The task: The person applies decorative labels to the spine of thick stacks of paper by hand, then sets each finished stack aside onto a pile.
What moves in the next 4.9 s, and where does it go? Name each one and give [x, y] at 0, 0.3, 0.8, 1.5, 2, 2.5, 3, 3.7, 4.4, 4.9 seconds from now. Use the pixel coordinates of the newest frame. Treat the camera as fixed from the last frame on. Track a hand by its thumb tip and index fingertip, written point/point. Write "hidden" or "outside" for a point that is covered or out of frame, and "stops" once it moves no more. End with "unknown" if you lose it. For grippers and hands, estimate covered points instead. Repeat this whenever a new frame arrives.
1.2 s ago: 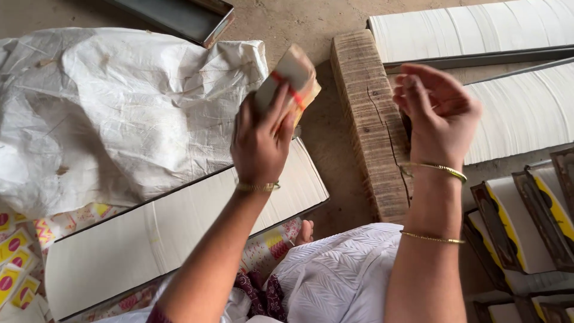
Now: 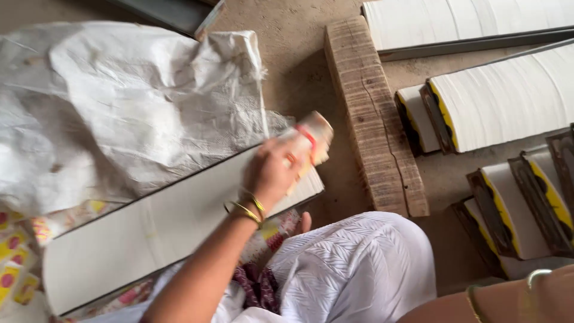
paper bundle with red rubber bands: [303, 149] [316, 162] [304, 130] [256, 104] [207, 122] [207, 122] [207, 122] [105, 206] [16, 263] outside
left hand: [301, 158]/[305, 130] [310, 175]/[317, 153] [301, 161]/[299, 128] [257, 122]/[252, 92] [322, 146]/[280, 106] [315, 149]/[278, 101] [304, 147]/[276, 112] [115, 207]/[81, 184] [47, 267]/outside [34, 272]/outside
right hand: outside/[560, 112] outside outside/[573, 133] [379, 95]/[369, 101] [318, 146]/[313, 143] [309, 147]/[310, 147] [304, 135]/[308, 137] [298, 158]/[306, 146] [318, 170]/[325, 141] [312, 169]/[324, 136]

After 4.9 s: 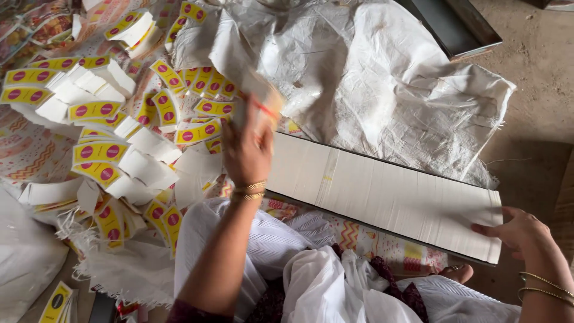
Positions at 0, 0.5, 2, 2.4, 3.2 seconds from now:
paper bundle with red rubber bands: [258, 109] [337, 151] [448, 167] [466, 183] [561, 208]
left hand: [274, 123]/[263, 94] [335, 156]/[335, 123] [443, 174]/[456, 146] [457, 198]/[475, 169] [525, 222]/[561, 203]
right hand: [470, 227]/[501, 211] [470, 228]/[498, 209] [526, 206]/[537, 201] [538, 202]/[547, 198] outside

